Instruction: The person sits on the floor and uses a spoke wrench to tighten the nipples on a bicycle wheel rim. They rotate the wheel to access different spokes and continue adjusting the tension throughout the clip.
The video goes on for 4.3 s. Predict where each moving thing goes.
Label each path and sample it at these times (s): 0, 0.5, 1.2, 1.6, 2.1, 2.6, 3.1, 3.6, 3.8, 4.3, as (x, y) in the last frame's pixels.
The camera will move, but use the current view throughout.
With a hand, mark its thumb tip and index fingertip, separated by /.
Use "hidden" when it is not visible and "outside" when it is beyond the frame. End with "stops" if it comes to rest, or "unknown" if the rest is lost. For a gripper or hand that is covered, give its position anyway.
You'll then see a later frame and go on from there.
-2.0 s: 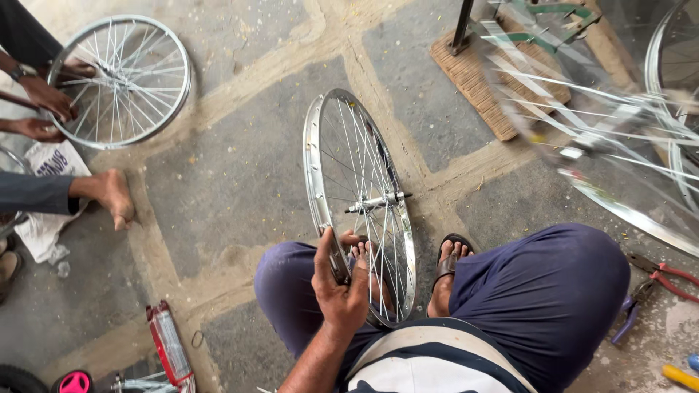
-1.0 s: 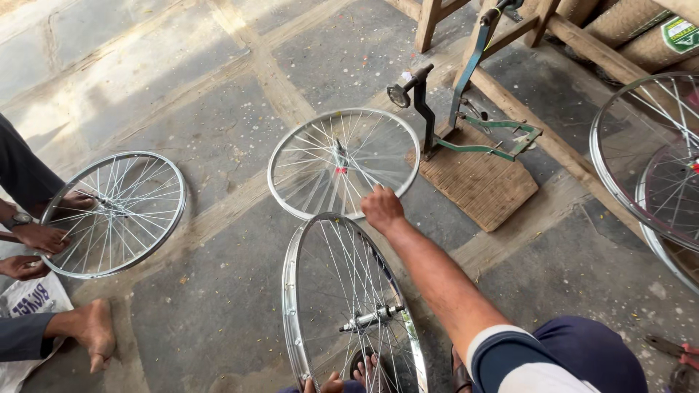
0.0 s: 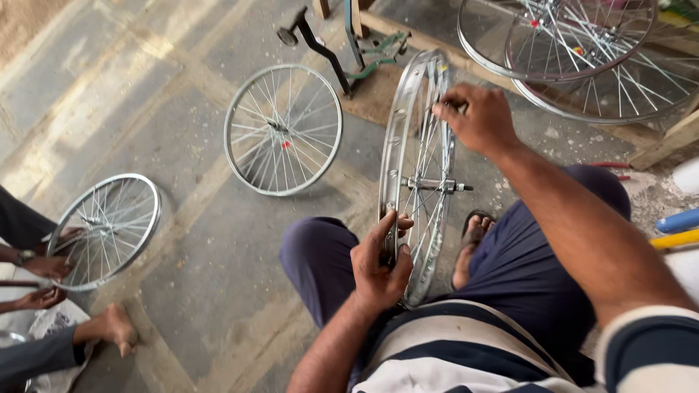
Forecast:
chrome spoked bicycle wheel: (424, 183) (431, 174) (435, 155) (430, 162) (409, 173) (409, 179) (414, 183) stops
small round metal spoke wrench: hidden hidden hidden hidden hidden (396, 187) (375, 201) (372, 204) (375, 204) (369, 209)
left hand: (401, 247)/(389, 212) (402, 234)/(385, 184) (377, 199)/(376, 189) (374, 156)/(372, 151) (344, 151)/(344, 174) (359, 151)/(350, 158) (352, 165)/(341, 172) (347, 169)/(339, 179) stops
right hand: (428, 107)/(437, 100) (441, 130)/(455, 127) (426, 162)/(441, 139) (420, 177)/(429, 146) (400, 181)/(408, 177) (392, 188)/(395, 188) (370, 215)/(373, 203) (369, 215)/(372, 202) (371, 215)/(377, 204) (367, 221)/(372, 207)

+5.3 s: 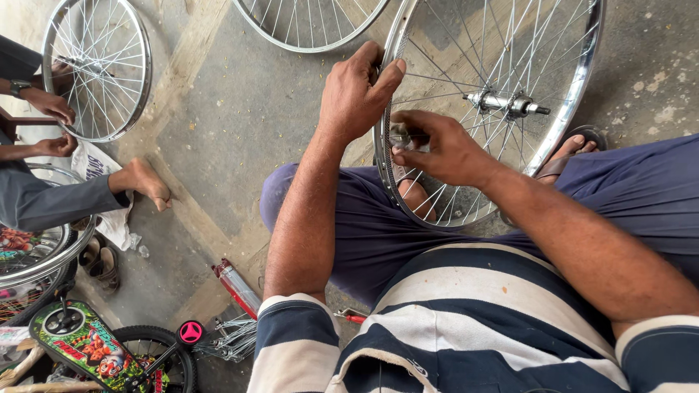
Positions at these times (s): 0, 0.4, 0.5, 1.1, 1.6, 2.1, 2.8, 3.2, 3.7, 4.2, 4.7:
left hand: (399, 62)/(380, 74) (401, 63)/(382, 75) (404, 63)/(384, 75) (405, 61)/(384, 70) (408, 60)/(389, 69) (408, 59)/(387, 68) stops
right hand: (391, 157)/(390, 119) (393, 149)/(401, 133) (391, 150)/(401, 127) (397, 154)/(396, 133) (404, 144)/(397, 122) (398, 152)/(399, 128) (398, 147)/(404, 124) (408, 144)/(401, 132) (411, 145)/(406, 127) (404, 148)/(403, 127) (404, 147)/(402, 126)

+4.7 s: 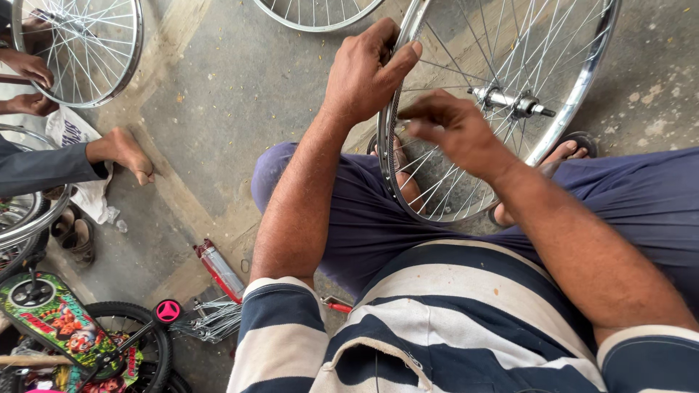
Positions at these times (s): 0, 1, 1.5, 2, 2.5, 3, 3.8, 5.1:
chrome spoked bicycle wheel: (503, 100) (508, 102) (510, 102) (514, 102) (484, 92) (483, 91) (488, 96) (502, 99)
small round metal spoke wrench: (403, 124) (406, 124) (408, 126) (411, 127) (450, 68) (410, 98) (402, 115) (409, 118)
left hand: (417, 44)/(393, 54) (424, 42)/(401, 49) (430, 43)/(406, 46) (387, 113)/(387, 86) (387, 101)/(381, 48) (371, 105)/(365, 56) (384, 112)/(378, 56) (394, 113)/(387, 58)
right hand: (402, 139)/(401, 117) (398, 142)/(404, 113) (398, 134)/(405, 117) (410, 140)/(411, 128) (455, 89)/(459, 71) (409, 116)/(413, 98) (393, 127)/(391, 108) (395, 129)/(399, 107)

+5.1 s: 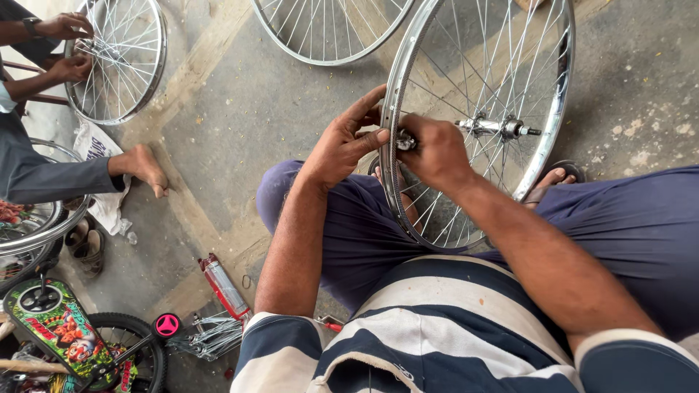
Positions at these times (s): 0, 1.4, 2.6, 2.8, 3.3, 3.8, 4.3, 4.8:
left hand: (389, 135)/(386, 88) (389, 141)/(383, 90) (393, 138)/(387, 86) (391, 139)/(385, 88) (384, 137)/(380, 89) (384, 137)/(377, 90) (384, 136)/(379, 89) (385, 97)/(385, 70)
right hand: (392, 151)/(396, 131) (409, 151)/(404, 142) (402, 158)/(401, 135) (399, 153)/(403, 139) (395, 155)/(399, 131) (392, 159)/(391, 136) (398, 150)/(397, 140) (391, 154)/(391, 133)

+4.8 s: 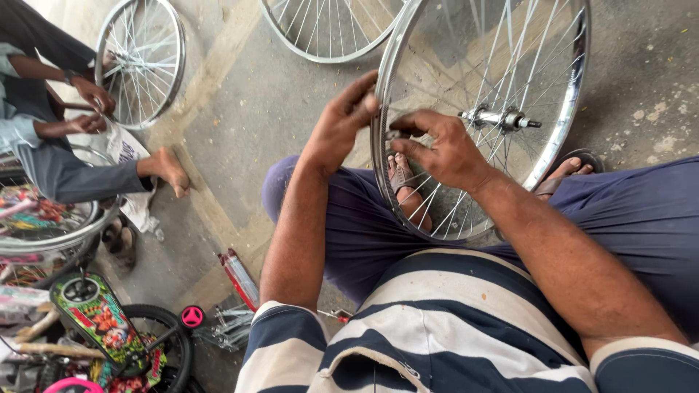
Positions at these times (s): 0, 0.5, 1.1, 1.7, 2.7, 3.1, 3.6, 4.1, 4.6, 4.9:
small round metal spoke wrench: (394, 135) (397, 158) (394, 152) (389, 157) (392, 158) (397, 158) (395, 160) (393, 162) (389, 160) (405, 163)
left hand: (382, 91)/(384, 64) outside (393, 119)/(366, 119) (394, 55)/(377, 50) (395, 53)/(378, 46) (395, 53)/(379, 47) (396, 54)/(378, 49) (396, 54)/(379, 48) (403, 19)/(387, 26) (388, 97)/(370, 49)
right hand: (391, 147)/(391, 126) (387, 170)/(390, 155) (389, 159)/(390, 149) (385, 173)/(383, 145) (384, 173)/(386, 156) (387, 172)/(393, 153) (390, 173)/(389, 147) (383, 178)/(381, 156) (385, 168)/(386, 153) (407, 178)/(406, 165)

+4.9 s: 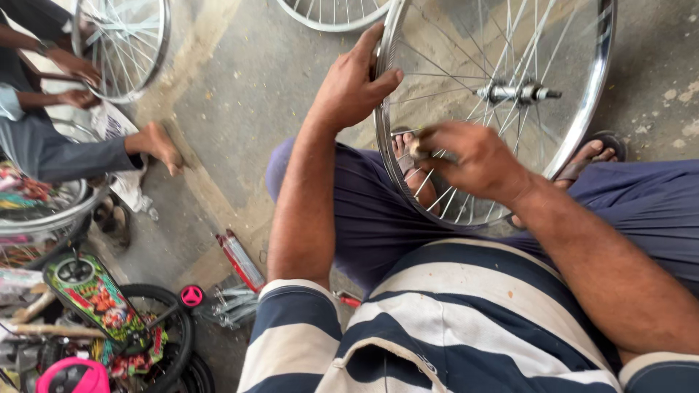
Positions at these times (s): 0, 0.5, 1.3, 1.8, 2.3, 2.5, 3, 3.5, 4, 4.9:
small round metal spoke wrench: (419, 146) (400, 141) (403, 146) (408, 149) (404, 144) (408, 149) (405, 142) (412, 144) (404, 143) (406, 143)
left hand: (403, 71)/(384, 15) (396, 69)/(382, 52) (403, 32)/(377, 68) (406, 32)/(378, 66) (406, 31)/(379, 64) (407, 33)/(377, 66) (407, 30)/(379, 66) (410, 31)/(378, 64) (421, 17)/(390, 15) (404, 58)/(388, 49)
right hand: (421, 162)/(420, 149) (400, 150)/(396, 136) (398, 162)/(404, 147) (408, 158)/(408, 135) (397, 160)/(405, 149) (403, 157)/(402, 134) (404, 154)/(409, 145) (403, 158)/(416, 139) (406, 151)/(407, 143) (399, 157)/(395, 130)

